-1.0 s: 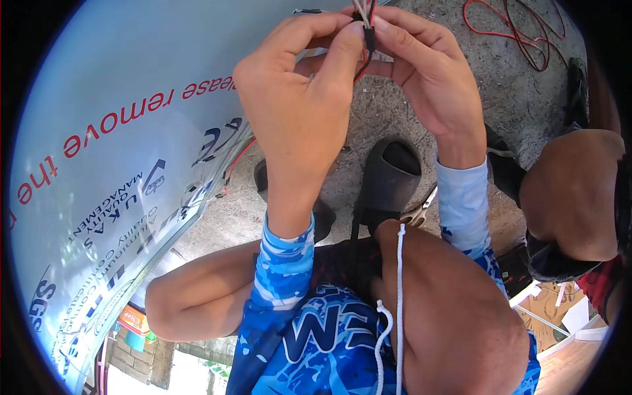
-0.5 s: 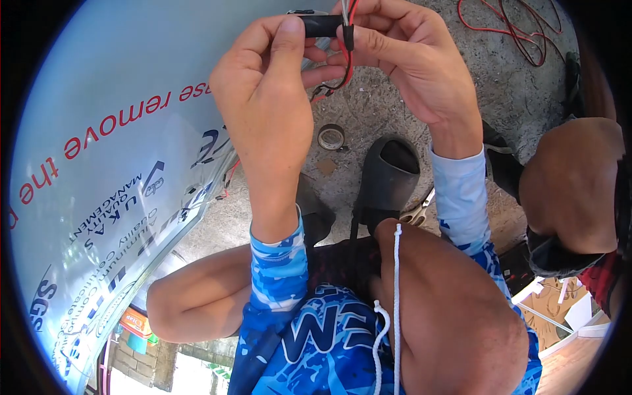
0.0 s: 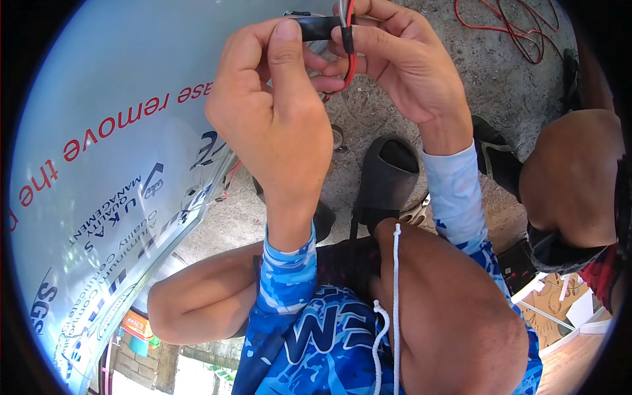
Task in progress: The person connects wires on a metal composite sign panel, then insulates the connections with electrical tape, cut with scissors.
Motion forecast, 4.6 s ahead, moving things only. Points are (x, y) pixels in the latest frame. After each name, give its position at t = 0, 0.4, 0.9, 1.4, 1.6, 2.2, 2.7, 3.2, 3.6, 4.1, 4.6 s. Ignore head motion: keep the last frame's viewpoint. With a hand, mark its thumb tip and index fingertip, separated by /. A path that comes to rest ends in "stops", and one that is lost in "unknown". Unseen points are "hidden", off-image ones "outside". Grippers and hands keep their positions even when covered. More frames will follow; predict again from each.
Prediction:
red, black and white wire bundle: (348, 42) (342, 40) (329, 44) (335, 51) (329, 50) (315, 53) (319, 41) (327, 36) (324, 36) (331, 32) (341, 29)
strip of black electrical tape: (315, 28) (302, 25) (292, 33) (291, 34) (285, 36) (275, 43) (280, 27) (281, 24) (277, 23) (291, 16) (301, 13)
left hand: (288, 23)/(304, 26) (273, 22)/(293, 25) (261, 30)/(279, 31) (295, 35)/(284, 27) (291, 34)/(277, 29) (277, 33)/(265, 40) (288, 22)/(269, 21) (296, 17)/(268, 18) (284, 17)/(262, 19) (293, 17)/(274, 10) (304, 13)/(295, 7)
right hand: (349, 26)/(336, 17) (344, 18)/(321, 9) (331, 20)/(320, 23) (335, 23)/(319, 29) (331, 23)/(312, 26) (307, 29)/(294, 33) outside (320, 17)/(308, 18) (321, 17)/(305, 17) (331, 25)/(337, 9) (349, 19)/outside

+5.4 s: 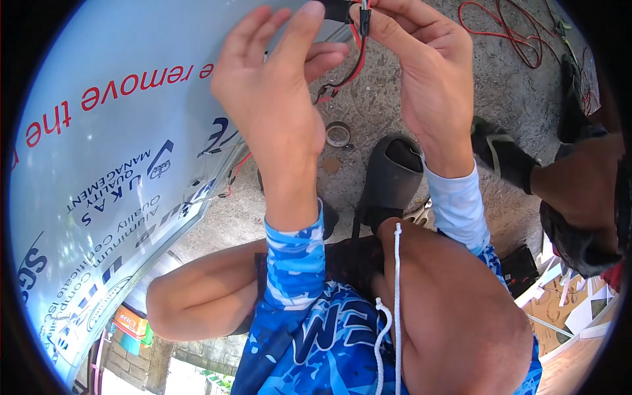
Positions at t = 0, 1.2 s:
red, black and white wire bundle: (364, 27) (324, 37)
strip of black electrical tape: (336, 11) (355, 13)
left hand: (307, 10)/(298, 8) (314, 22)/(311, 8)
right hand: (369, 8)/outside (342, 33)/outside

